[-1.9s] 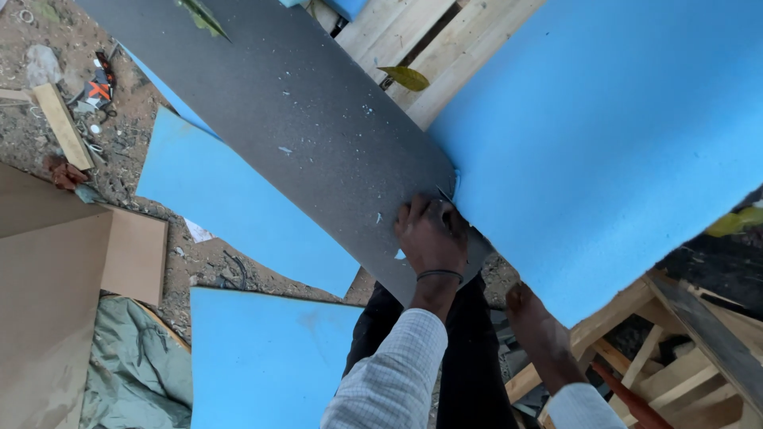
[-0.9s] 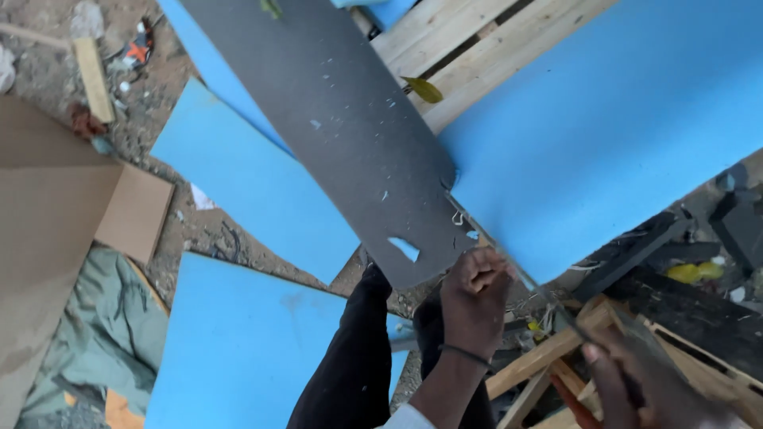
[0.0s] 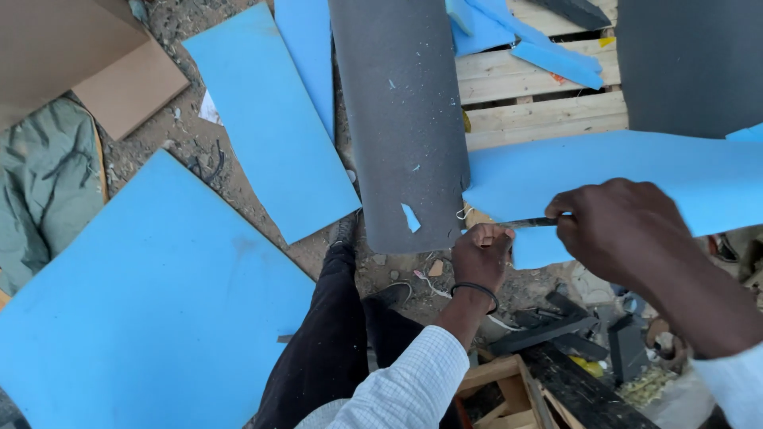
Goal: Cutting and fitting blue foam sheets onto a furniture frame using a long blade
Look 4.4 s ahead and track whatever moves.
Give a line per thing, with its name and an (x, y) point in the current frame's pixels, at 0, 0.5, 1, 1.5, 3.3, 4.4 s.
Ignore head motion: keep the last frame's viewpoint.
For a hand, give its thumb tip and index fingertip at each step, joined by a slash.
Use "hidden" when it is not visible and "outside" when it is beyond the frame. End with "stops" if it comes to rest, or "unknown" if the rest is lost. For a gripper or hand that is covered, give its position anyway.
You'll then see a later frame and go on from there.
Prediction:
long metal blade: (527, 223) (523, 255) (528, 263) (531, 269) (616, 334) outside
large blue foam sheet: (620, 173) (623, 183) (637, 186) (637, 186) (721, 186) outside
tiny blue foam trimming: hidden (511, 243) (466, 230) (489, 225) hidden hidden
left hand: (510, 230)/(508, 231) (499, 231)/(500, 238) (447, 229)/(445, 232) (510, 227)/(507, 211) (678, 238)/(665, 180) (735, 193)/(730, 166)
right hand: (563, 217)/(554, 214) (547, 253)/(541, 264) (534, 313)/(525, 298) (500, 337)/(487, 332) (582, 357)/(573, 376) outside

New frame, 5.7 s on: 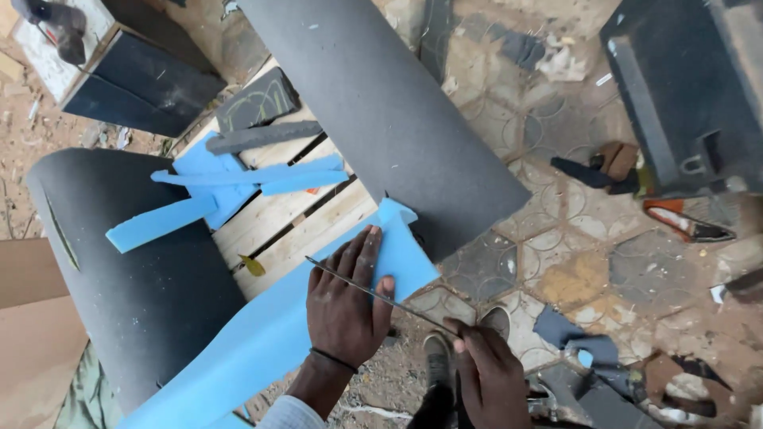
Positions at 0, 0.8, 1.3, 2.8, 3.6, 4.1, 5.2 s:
long metal blade: (381, 297) (386, 266) (383, 241) (371, 210) hidden hidden (493, 236)
large blue foam sheet: (280, 334) (296, 360) (279, 356) (330, 317) (334, 306) (342, 299) (342, 299)
long blue foam offcut: hidden hidden hidden hidden hidden (441, 281) (309, 109)
left hand: (389, 279)/(377, 229) (397, 289)/(376, 234) (399, 290)/(370, 238) (359, 233)/(375, 224) (367, 253)/(381, 219) (404, 221)/(431, 225) (357, 138)/(355, 124)
right hand: (462, 344)/(447, 318) (450, 315)/(441, 290) (450, 310)/(440, 285) (445, 289)/(438, 276) (492, 333)/(482, 305) (486, 333)/(484, 313) (514, 331)/(517, 316)

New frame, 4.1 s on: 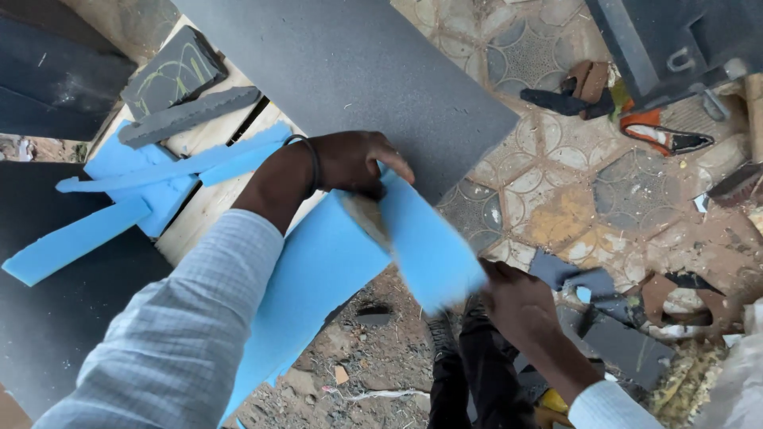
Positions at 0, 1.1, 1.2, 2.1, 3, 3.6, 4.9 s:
long metal blade: hidden (482, 172) (479, 173) (354, 177) (379, 155) (352, 56) (279, 39)
large blue foam sheet: (304, 292) (304, 292) (304, 292) (304, 292) (177, 326) (175, 338) (206, 335)
long blue foam offcut: (429, 244) (232, 66) (255, 77) (267, 97) stops
small blue foam scrap: hidden hidden hidden hidden (390, 171) (254, 182) (254, 182)
left hand: (373, 178)/(408, 177) (296, 86)/(290, 69) (319, 145)/(310, 123) (312, 163)/(318, 162) (347, 175)/(349, 172) (338, 192)/(341, 182) (370, 197)/(376, 184)
right hand: (490, 293)/(484, 271) (528, 284)/(526, 265) (536, 275)/(528, 268) (486, 171)/(452, 155) (492, 157)/(456, 139) (437, 133)/(447, 121) (367, 171)/(364, 173)

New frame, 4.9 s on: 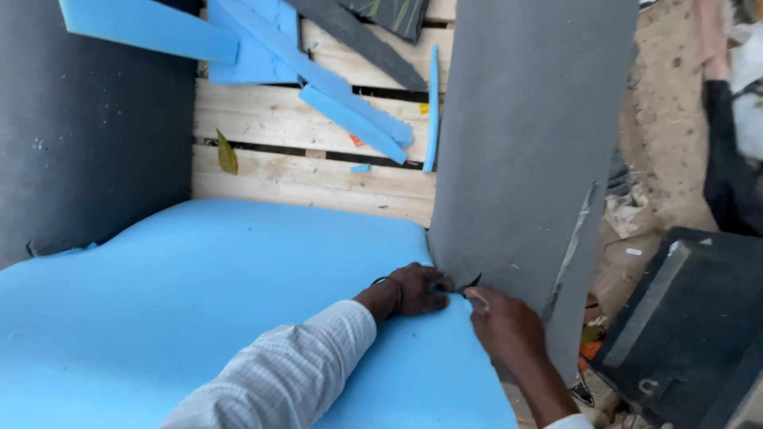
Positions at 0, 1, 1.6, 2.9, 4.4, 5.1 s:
large blue foam sheet: (244, 304) (240, 304) (244, 303) (225, 303) (226, 301) (175, 330)
left hand: (443, 302)/(449, 288) (442, 277)/(433, 278) (454, 274)/(448, 272) (421, 329)/(385, 303) (424, 264)/(429, 257) (436, 357)/(418, 325)
right hand: (475, 309)/(462, 291) (469, 262)/(483, 228) (468, 272)/(476, 212) (450, 270)/(473, 211) (458, 276)/(447, 244) (419, 332)/(409, 299)

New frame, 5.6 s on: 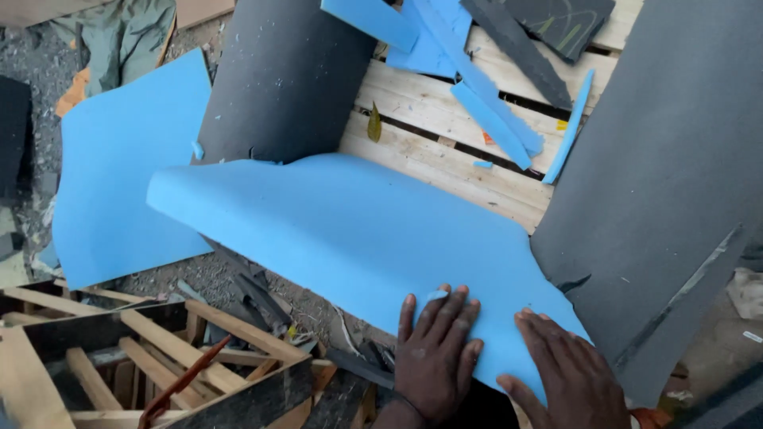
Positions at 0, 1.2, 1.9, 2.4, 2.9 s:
large blue foam sheet: (370, 256) (347, 238) (303, 229) (266, 213) (277, 200)
left hand: (482, 341)/(482, 306) (383, 282)/(366, 251) (360, 290)/(360, 249) (219, 207)/(206, 167) (217, 208)/(222, 176)
right hand: (500, 377)/(514, 314) (412, 308)/(438, 269) (363, 252)/(390, 231) (307, 237)/(343, 226) (325, 198)/(355, 205)

